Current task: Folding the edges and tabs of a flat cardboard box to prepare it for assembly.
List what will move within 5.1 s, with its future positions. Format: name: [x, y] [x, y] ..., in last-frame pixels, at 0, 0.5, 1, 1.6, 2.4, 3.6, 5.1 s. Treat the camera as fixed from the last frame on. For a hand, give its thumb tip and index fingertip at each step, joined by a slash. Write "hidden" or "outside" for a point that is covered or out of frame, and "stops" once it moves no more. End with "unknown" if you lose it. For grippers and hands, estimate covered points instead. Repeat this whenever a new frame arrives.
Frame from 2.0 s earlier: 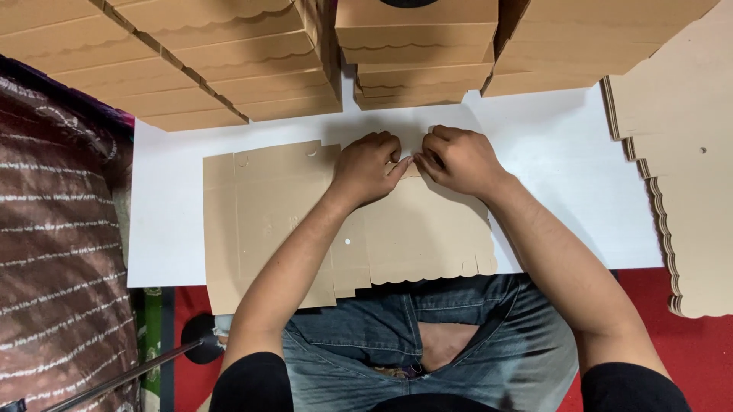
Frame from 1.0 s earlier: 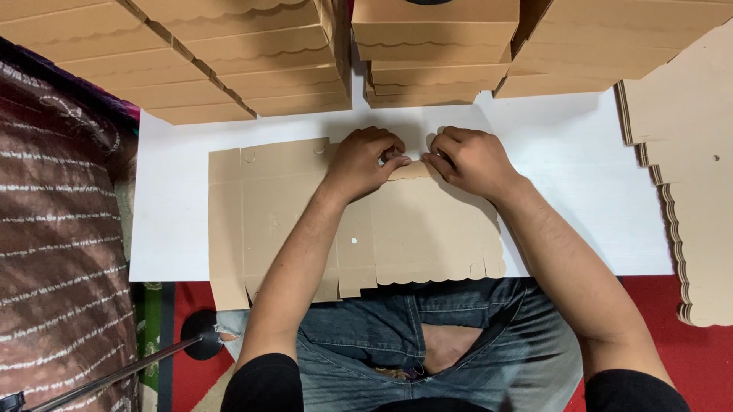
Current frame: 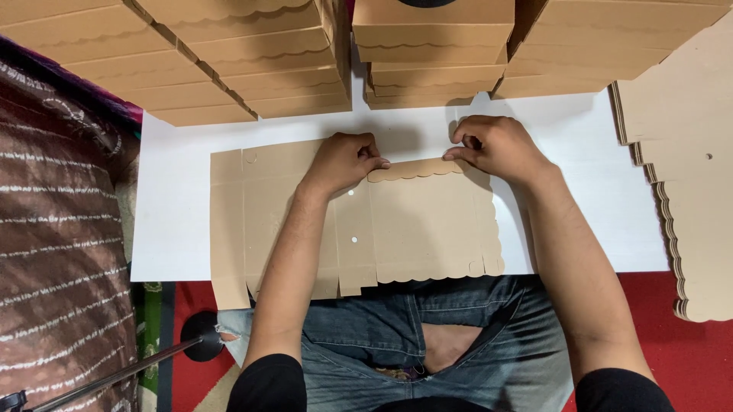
left hand: [381, 164]/[376, 159] [373, 166]/[369, 160] [373, 167]/[367, 160] [401, 164]/[373, 161] [410, 161]/[376, 160] [409, 162]/[375, 161] [403, 164]/[373, 160]
right hand: [450, 155]/[458, 142] [461, 157]/[469, 142] [463, 159]/[473, 146] [436, 159]/[448, 150] [422, 169]/[422, 164] [441, 159]/[468, 163] [451, 157]/[460, 151]

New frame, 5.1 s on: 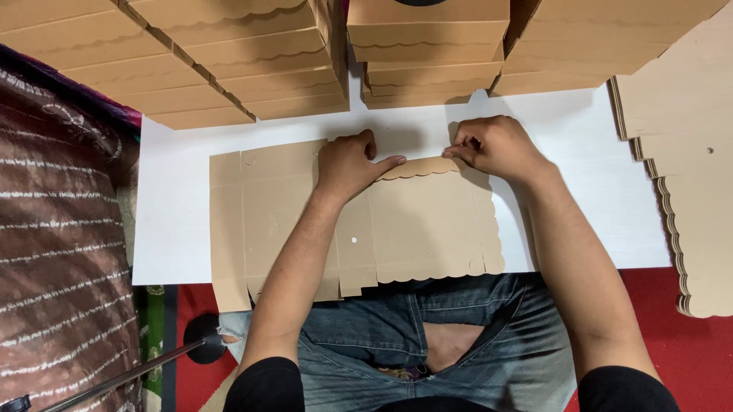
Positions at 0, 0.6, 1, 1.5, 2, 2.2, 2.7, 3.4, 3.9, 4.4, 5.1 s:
left hand: [401, 163]/[371, 160] [404, 162]/[372, 161] [404, 162]/[372, 162] [394, 161]/[370, 159] [380, 164]/[365, 162] [377, 165]/[363, 161] [363, 163]/[362, 157] [386, 164]/[369, 160] [402, 161]/[375, 162] stops
right hand: [450, 156]/[459, 149] [428, 157]/[443, 151] [425, 158]/[442, 151] [428, 158]/[444, 150] [430, 157]/[445, 148] [432, 157]/[446, 149] [433, 157]/[444, 147] [432, 157]/[443, 149] [427, 158]/[441, 150] [423, 160]/[438, 150] [433, 157]/[439, 146]

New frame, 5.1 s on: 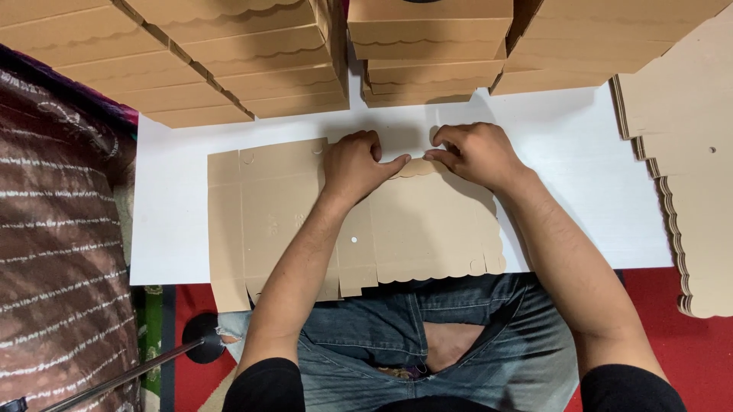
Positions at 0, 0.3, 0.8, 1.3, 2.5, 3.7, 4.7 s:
right hand: [433, 155]/[439, 145] [439, 153]/[443, 141] [457, 150]/[459, 138] [469, 150]/[470, 134] [434, 156]/[443, 145] [425, 157]/[433, 147] [424, 157]/[431, 148]

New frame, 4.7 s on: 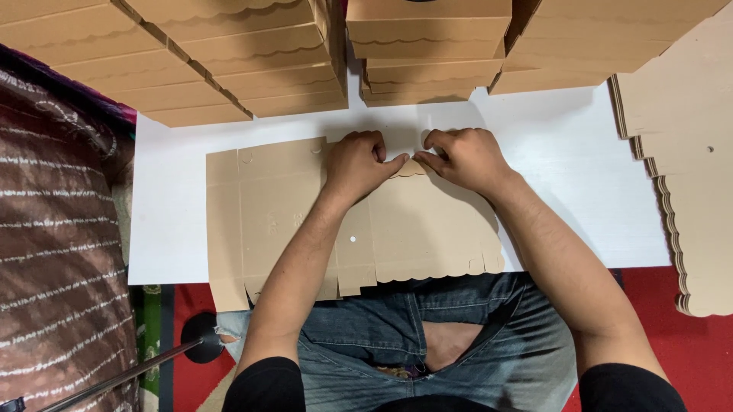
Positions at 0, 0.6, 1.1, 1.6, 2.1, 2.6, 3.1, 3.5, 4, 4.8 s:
left hand: [404, 162]/[382, 163] [403, 161]/[383, 163] [402, 162]/[381, 164] [399, 163]/[381, 163] [392, 161]/[378, 161] [386, 161]/[374, 160] [376, 161]/[374, 155] [370, 162]/[372, 157] [362, 163]/[370, 161] [363, 162]/[370, 158]
right hand: [422, 156]/[430, 147] [419, 159]/[427, 148] [417, 160]/[427, 149] [421, 157]/[429, 145] [431, 153]/[437, 141] [442, 152]/[446, 139] [450, 149]/[453, 135] [456, 150]/[458, 135] [460, 150]/[463, 133] [463, 151]/[463, 131]

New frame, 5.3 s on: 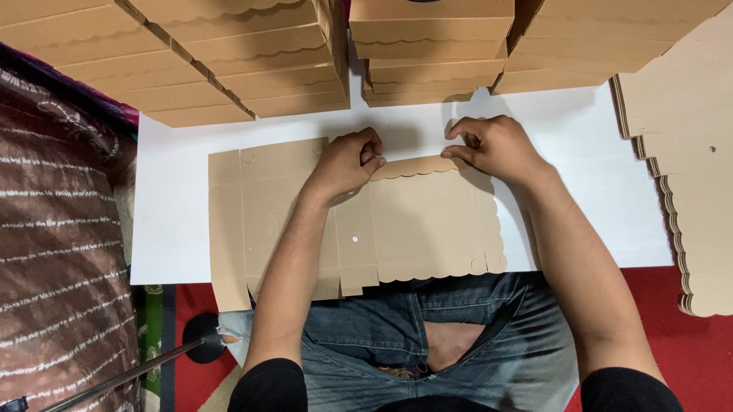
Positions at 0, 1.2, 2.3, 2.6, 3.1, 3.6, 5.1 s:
flat brown cardboard box blank: [359, 217] [359, 217] [359, 221] [354, 229] [348, 253] stops
left hand: [377, 163]/[379, 158] [410, 159]/[384, 157] [408, 166]/[389, 164] [402, 169]/[387, 172] [408, 226]/[394, 198] stops
right hand: [449, 153]/[453, 138] [427, 160]/[425, 153] [430, 167]/[429, 169] [427, 181]/[416, 165] [415, 214]/[409, 196] [411, 221]/[401, 198] [416, 214]/[418, 188]

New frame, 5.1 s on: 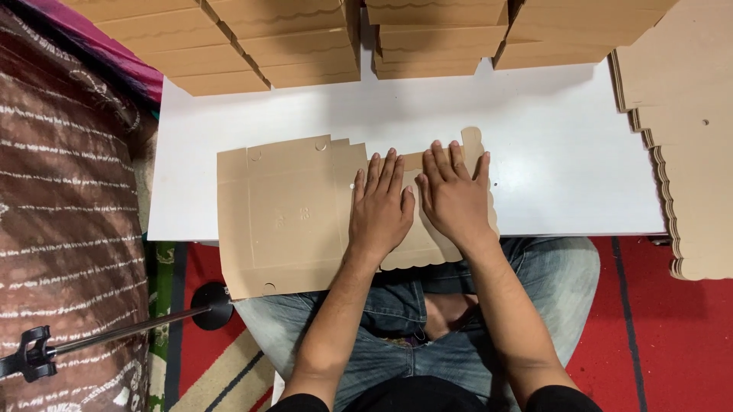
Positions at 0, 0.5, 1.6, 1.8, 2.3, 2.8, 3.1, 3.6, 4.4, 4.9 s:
left hand: [409, 191]/[402, 160] [409, 190]/[401, 159] [410, 191]/[402, 160] [411, 191]/[401, 160] [412, 188]/[400, 159] [401, 184]/[379, 160] [411, 185]/[390, 159] [406, 183]/[386, 160] [414, 186]/[393, 158] [414, 185]/[393, 158]
right hand: [418, 176]/[421, 155] [424, 175]/[429, 153] [422, 179]/[423, 155] [427, 175]/[432, 153] [422, 179]/[423, 157] [428, 175]/[432, 153] [425, 178]/[429, 156] [423, 178]/[427, 156] [421, 180]/[428, 156] [429, 175]/[440, 151]

